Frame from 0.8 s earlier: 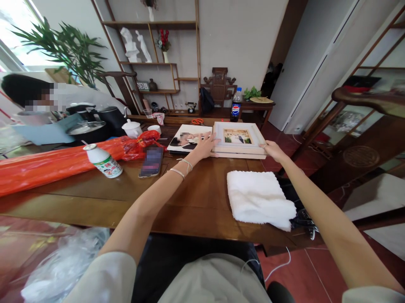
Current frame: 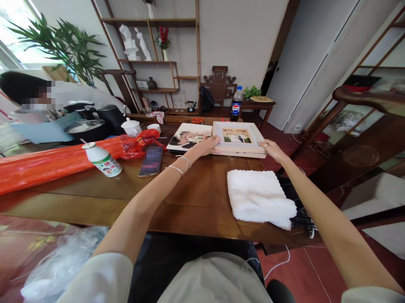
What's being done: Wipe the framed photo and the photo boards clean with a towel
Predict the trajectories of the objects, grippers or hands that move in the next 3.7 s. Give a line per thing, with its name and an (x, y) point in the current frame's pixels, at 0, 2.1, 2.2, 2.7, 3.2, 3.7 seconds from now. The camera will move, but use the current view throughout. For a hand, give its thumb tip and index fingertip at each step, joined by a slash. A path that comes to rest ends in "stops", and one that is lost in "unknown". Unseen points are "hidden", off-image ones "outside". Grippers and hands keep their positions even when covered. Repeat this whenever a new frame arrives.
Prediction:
white wedding portrait photo board: (191, 137) (193, 138) (192, 138) (186, 133) (181, 163) (187, 186)
left hand: (220, 151)/(218, 146) (185, 140)/(174, 141) (182, 138)/(177, 137) (164, 134)/(163, 134) (148, 148)/(156, 147) (158, 165)/(166, 167)
right hand: (259, 144)/(258, 142) (261, 175)/(254, 159) (266, 172)/(259, 160) (273, 169)/(270, 157) (268, 148)/(266, 148) (266, 149)/(265, 148)

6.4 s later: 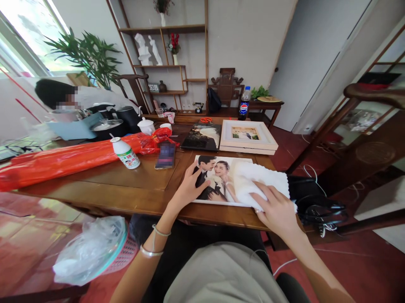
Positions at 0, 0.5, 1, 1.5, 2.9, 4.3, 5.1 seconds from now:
white towel: (261, 185) (257, 177) (251, 169) (252, 173) (248, 168) (249, 169) (234, 179)
left hand: (209, 181)/(206, 167) (207, 176)/(208, 165) (204, 175)/(207, 165) (209, 179)/(208, 166) (201, 176)/(207, 167) (205, 176)/(209, 167) (199, 173)/(206, 169)
right hand: (262, 204)/(251, 196) (259, 188)/(251, 184) (248, 184)/(236, 177) (250, 183)/(237, 177) (247, 180)/(235, 174) (244, 182)/(234, 176) (220, 197)/(214, 188)

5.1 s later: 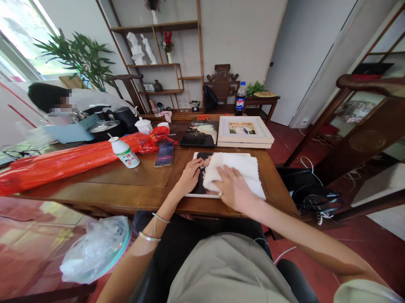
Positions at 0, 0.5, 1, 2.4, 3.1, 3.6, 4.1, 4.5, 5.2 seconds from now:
white towel: (233, 173) (245, 184) (232, 161) (252, 166) (243, 177) (233, 179) (248, 161) (224, 182) (221, 180)
right hand: (219, 190)/(214, 182) (237, 203)/(226, 197) (222, 165)/(218, 164) (248, 179)/(236, 172) (246, 197)/(231, 194) (231, 199)/(219, 195) (239, 169)/(232, 164) (216, 202)/(206, 197) (210, 194)/(205, 191)

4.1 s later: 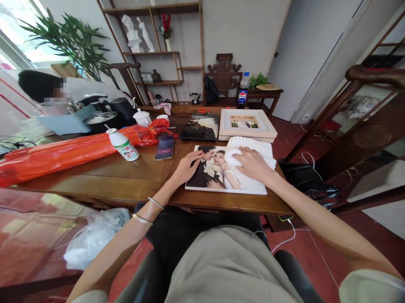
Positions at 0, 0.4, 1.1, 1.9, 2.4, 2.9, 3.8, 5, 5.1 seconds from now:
white towel: (250, 155) (225, 176) (223, 174) (249, 160) (234, 172) (229, 162) (227, 181) (251, 152) (251, 156)
right hand: (241, 163)/(233, 158) (217, 196)/(207, 190) (211, 188)/(206, 185) (238, 173)/(232, 166) (231, 193)/(221, 187) (221, 178)/(213, 176) (217, 204)/(210, 196) (246, 159)/(238, 155) (247, 167)/(238, 164)

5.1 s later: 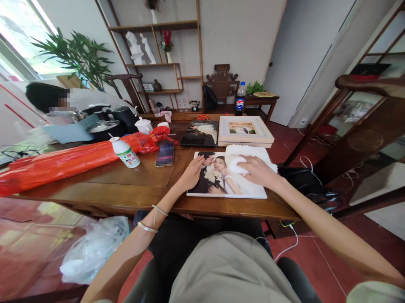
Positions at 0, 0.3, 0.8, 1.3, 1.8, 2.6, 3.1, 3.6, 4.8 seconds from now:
white towel: (249, 161) (243, 190) (253, 158) (241, 171) (239, 180) (226, 189) (221, 183) (227, 158) (226, 191)
right hand: (246, 172)/(237, 169) (241, 213)/(227, 206) (249, 166)/(244, 163) (243, 187)/(232, 186) (236, 201)/(223, 195) (215, 216)/(206, 205) (205, 196)/(201, 193) (213, 162)/(210, 159) (218, 214)/(208, 209)

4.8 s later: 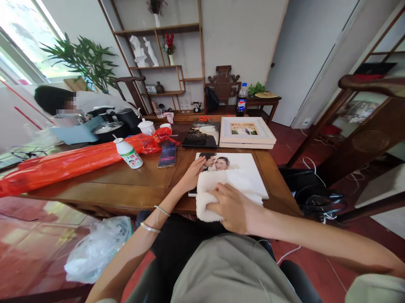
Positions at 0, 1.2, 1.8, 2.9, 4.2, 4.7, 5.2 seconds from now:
white towel: (228, 193) (229, 158) (234, 161) (237, 160) (244, 166) (240, 177) (256, 168)
right hand: (220, 216)/(210, 211) (213, 172)/(215, 170) (221, 172)/(221, 169) (230, 174)/(225, 173) (242, 178)/(233, 178) (237, 196)/(226, 194) (252, 181)/(242, 177)

